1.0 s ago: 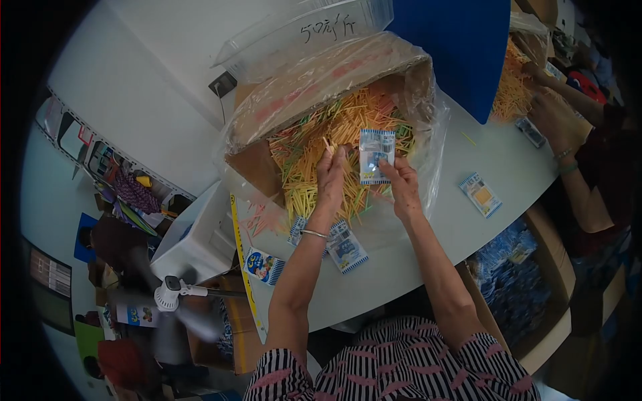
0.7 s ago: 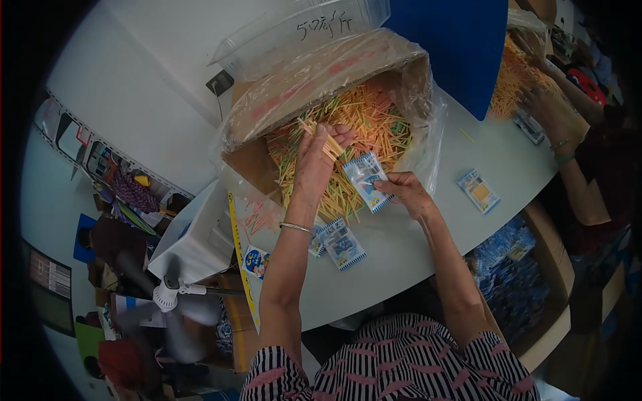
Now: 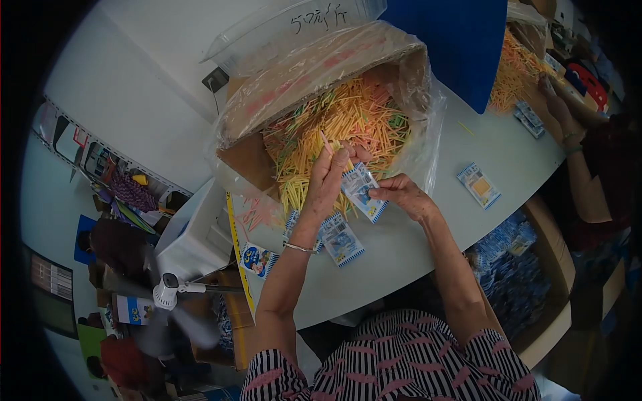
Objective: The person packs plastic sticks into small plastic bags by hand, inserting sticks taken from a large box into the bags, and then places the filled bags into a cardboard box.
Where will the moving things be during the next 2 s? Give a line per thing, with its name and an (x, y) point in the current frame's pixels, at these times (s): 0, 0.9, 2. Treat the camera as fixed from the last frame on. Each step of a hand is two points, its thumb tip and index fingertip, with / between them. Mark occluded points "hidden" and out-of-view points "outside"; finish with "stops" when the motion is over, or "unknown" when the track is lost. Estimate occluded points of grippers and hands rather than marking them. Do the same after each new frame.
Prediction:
small blue-and-white plastic bag: (364, 191) (363, 179) (376, 183)
bunch of orange and yellow plastic sticks: (337, 154) (362, 183) (381, 187)
left hand: (343, 148)/(353, 156) (361, 166)/(361, 149) (371, 182)/(370, 154)

